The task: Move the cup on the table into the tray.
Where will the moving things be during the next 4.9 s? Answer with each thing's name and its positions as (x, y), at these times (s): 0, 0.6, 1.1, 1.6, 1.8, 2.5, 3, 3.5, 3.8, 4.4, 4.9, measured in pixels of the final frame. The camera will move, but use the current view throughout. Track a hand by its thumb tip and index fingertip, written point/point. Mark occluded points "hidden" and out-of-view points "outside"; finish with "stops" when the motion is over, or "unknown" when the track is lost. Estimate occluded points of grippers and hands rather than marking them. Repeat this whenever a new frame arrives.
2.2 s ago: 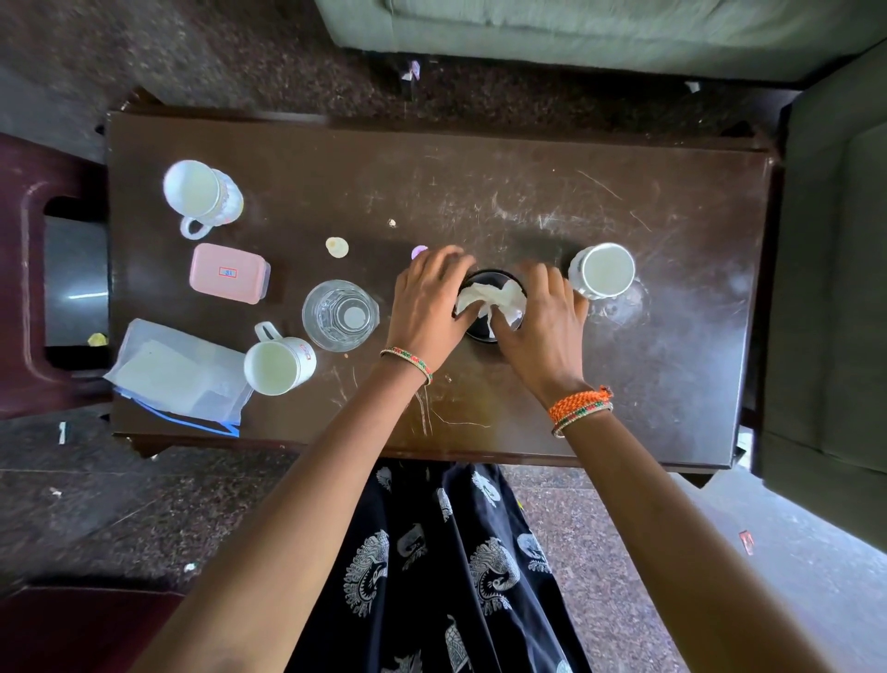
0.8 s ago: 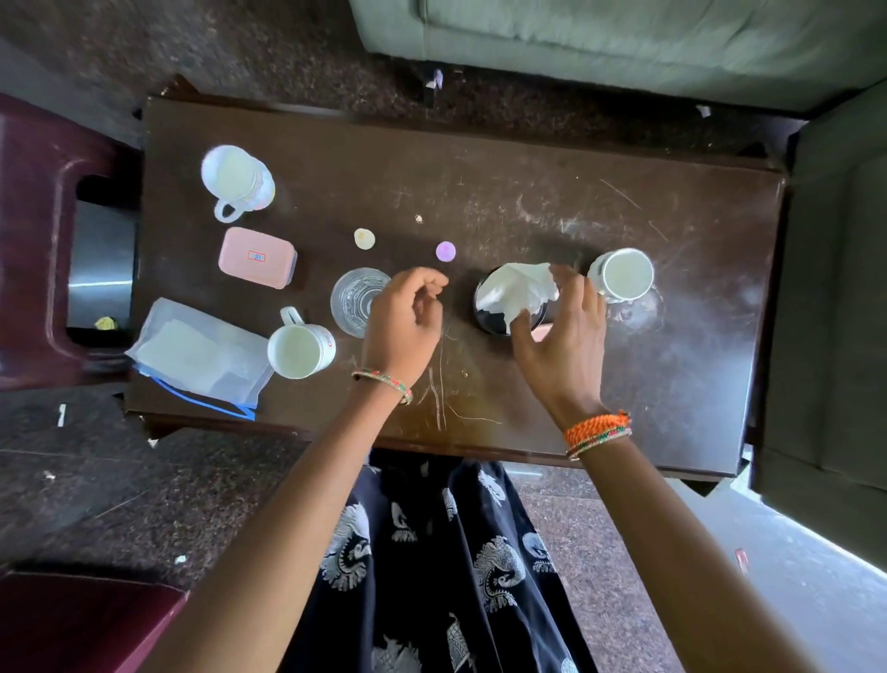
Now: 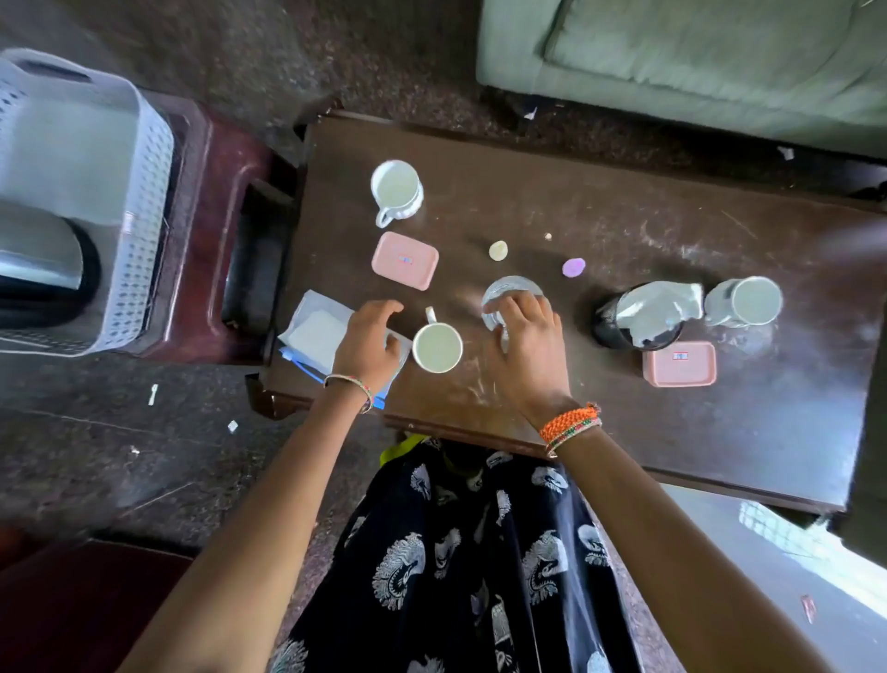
white cup: (398, 190) (398, 190) (397, 188) (359, 168) (294, 168) (1, 127) outside outside stops
white cup: (437, 346) (437, 346) (430, 351) (420, 365) (391, 328) (86, 86) (69, 98) (68, 108) (36, 121) (27, 105) (37, 111)
left hand: (391, 333)/(399, 305) (373, 228)/(361, 215) (382, 217)/(380, 229) (364, 215)/(367, 218) (300, 212)/(310, 232) (45, 172)/(58, 170) (25, 147)/(42, 145) (1, 145)/(15, 139) outside/(20, 159) (16, 168)/(48, 142) (257, 179)/(252, 127)
right hand: (497, 334)/(490, 314) (427, 286)/(434, 278) (443, 340)/(433, 317) (435, 344)/(429, 329) (417, 313)/(414, 297) (79, 73)/(134, 117) (45, 82)/(109, 127) (69, 111)/(87, 147) (55, 163)/(34, 167) (23, 150)/(13, 151) (355, 145)/(325, 148)

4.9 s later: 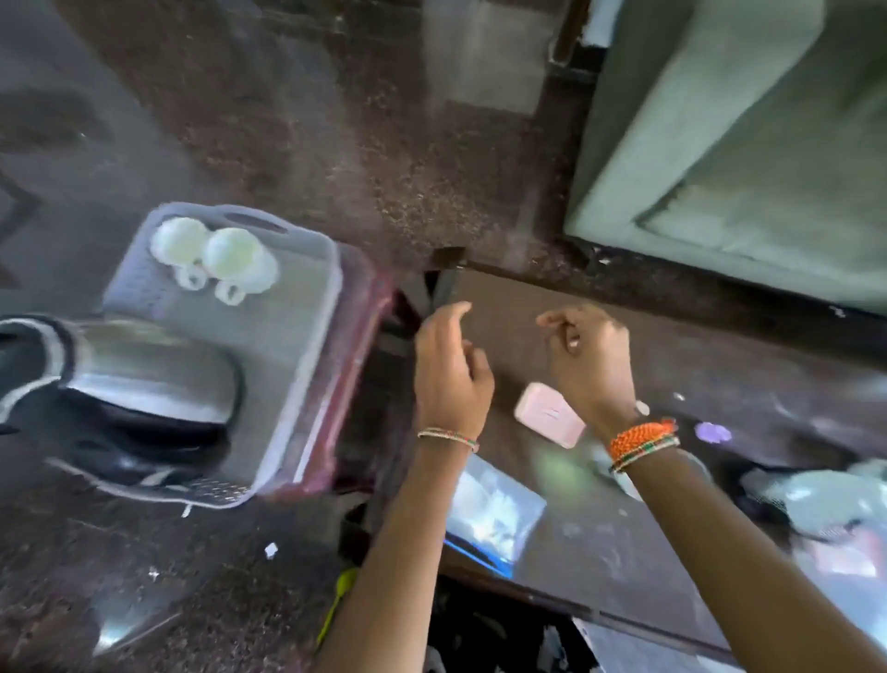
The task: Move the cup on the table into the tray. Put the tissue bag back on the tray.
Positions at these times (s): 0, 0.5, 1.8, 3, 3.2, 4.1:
white cup: hidden outside (312, 261) (290, 270) stops
clear tissue bag with blue zip: (489, 513) (489, 513) (489, 513) (489, 513) (484, 502) (399, 396)
left hand: (463, 354)/(463, 306) (852, 446)/(885, 425) (271, 352)/(261, 320) (342, 394)/(360, 363) (461, 478)/(467, 449) (354, 373)/(345, 386)
right hand: (562, 330)/(537, 333) outside (299, 283)/(311, 224) (457, 343)/(464, 305) (568, 459)/(564, 429) (444, 423)/(464, 427)

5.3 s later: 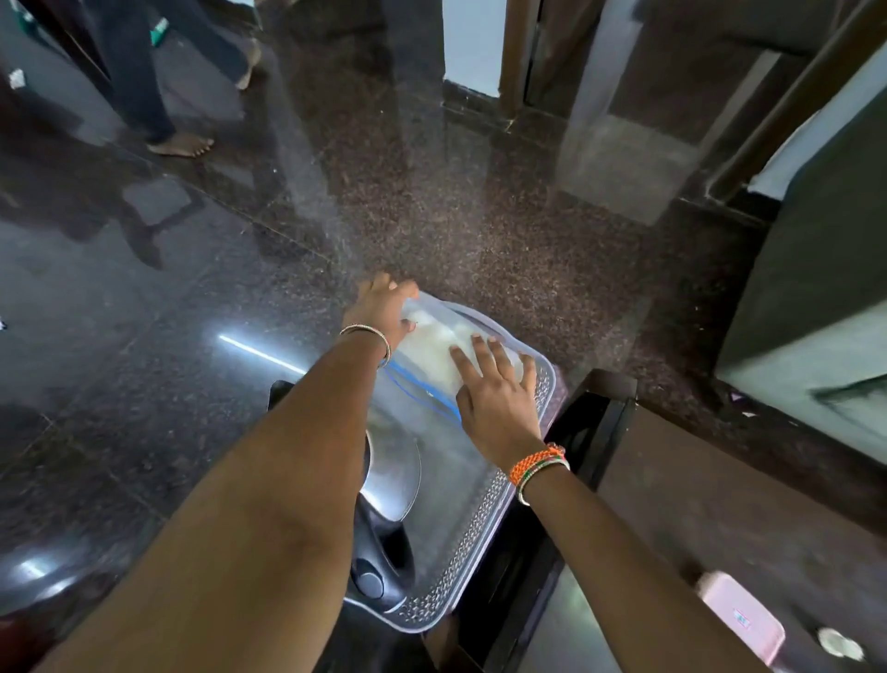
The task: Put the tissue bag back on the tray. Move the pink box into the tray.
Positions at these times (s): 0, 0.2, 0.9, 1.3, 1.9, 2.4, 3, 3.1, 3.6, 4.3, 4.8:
clear tissue bag with blue zip: (443, 352) (441, 357) (421, 350) (421, 350) (421, 350) (421, 350) (421, 350) (421, 350) (421, 350) (421, 350) (402, 366)
pink box: (740, 617) (740, 617) (740, 617) (755, 634) outside outside (844, 556) (701, 513) (478, 452) (477, 468) (476, 481)
pink box: outside outside outside outside outside outside (884, 598) (779, 540) (552, 440) (473, 456) (478, 459)
left hand: (410, 321)/(410, 292) (410, 322)/(413, 295) (570, 397)/(574, 356) (754, 667)/(778, 600) outside outside (877, 602)/(825, 555) (722, 546)/(682, 513) (488, 476)/(473, 450) (428, 430)/(442, 412) (418, 410)/(413, 386)
right hand: (467, 387)/(457, 349) (464, 389)/(458, 346) (636, 514)/(660, 454) outside outside outside outside (774, 608)/(831, 529) (542, 488)/(577, 408) (462, 499)/(491, 445) (432, 401)/(452, 386)

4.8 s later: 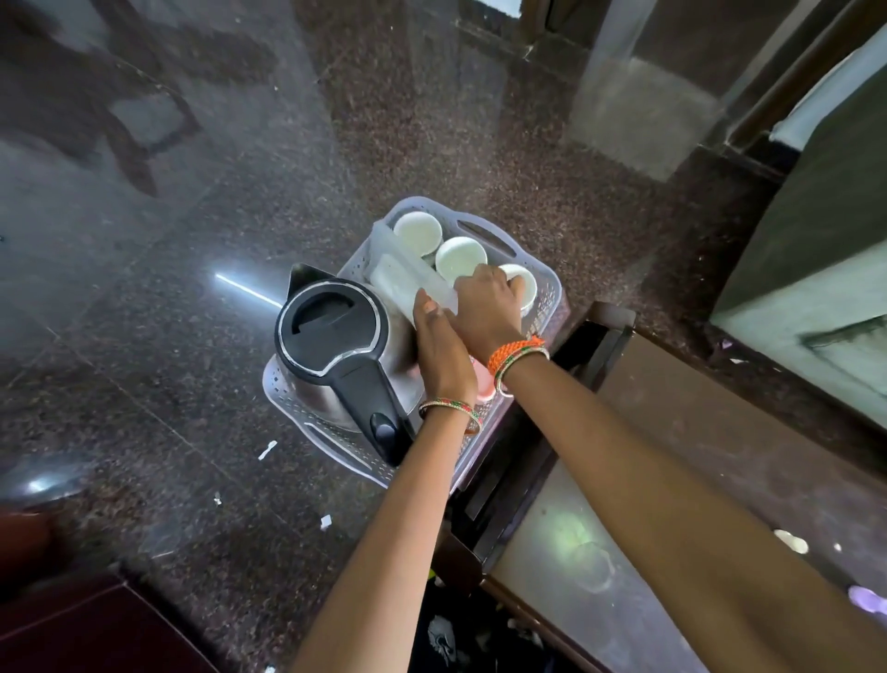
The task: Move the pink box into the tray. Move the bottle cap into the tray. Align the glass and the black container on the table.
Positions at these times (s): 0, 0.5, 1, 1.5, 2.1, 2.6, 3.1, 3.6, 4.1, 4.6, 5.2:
clear tissue bag with blue zip: (412, 278) (476, 252) (461, 253) (474, 267) stops
cream bottle cap: (791, 541) (791, 541) (791, 541) (791, 541) (791, 541) (793, 546) (662, 427) (458, 449) (434, 455) (411, 461) (410, 461)
purple bottle cap: (868, 599) (868, 599) (868, 599) (868, 599) (868, 599) (863, 603) (776, 427) (468, 430) (428, 429) stops
left hand: (430, 305)/(425, 287) (455, 273)/(432, 214) (481, 291)/(454, 243) (532, 293)/(510, 246) (806, 581)/(837, 564) (789, 543)/(797, 539) (665, 443)/(676, 421) (457, 459)/(455, 447) (437, 475)/(433, 473) (397, 471)/(394, 471) (400, 491)/(396, 466)
right hand: (442, 303)/(461, 293) (510, 254)/(507, 251) (490, 281)/(482, 244) (604, 343)/(613, 296) outside outside/(866, 595) (788, 438)/(766, 420) (477, 432)/(465, 433) (471, 414)/(442, 410) (427, 430)/(421, 431) (434, 428)/(432, 429)

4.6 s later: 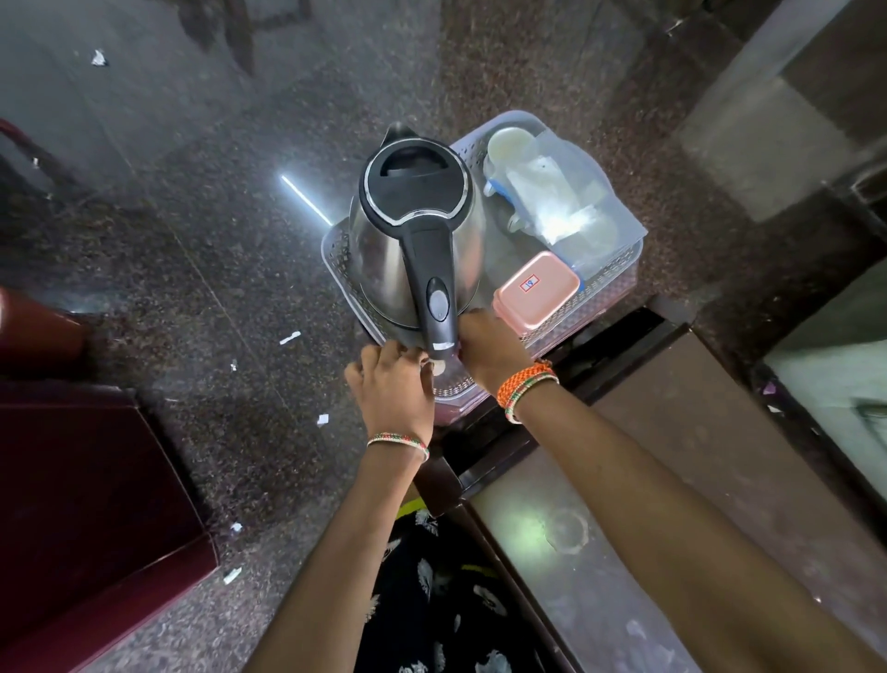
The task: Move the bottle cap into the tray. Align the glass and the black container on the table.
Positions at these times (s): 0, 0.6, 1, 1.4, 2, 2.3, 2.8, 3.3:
clear drinking glass: (771, 668) (771, 668) (771, 668) (771, 668) (771, 668) (786, 651) (799, 626) (803, 634)
left hand: (422, 369)/(419, 368) (419, 387)/(422, 364) (503, 443)/(508, 426) outside/(830, 634) outside/(818, 657) outside/(823, 638) (784, 662)/(839, 616) (787, 669)/(846, 623)
right hand: (462, 341)/(455, 343) (469, 342)/(466, 344) (541, 371)/(524, 348) outside/(880, 621) outside outside outside outside

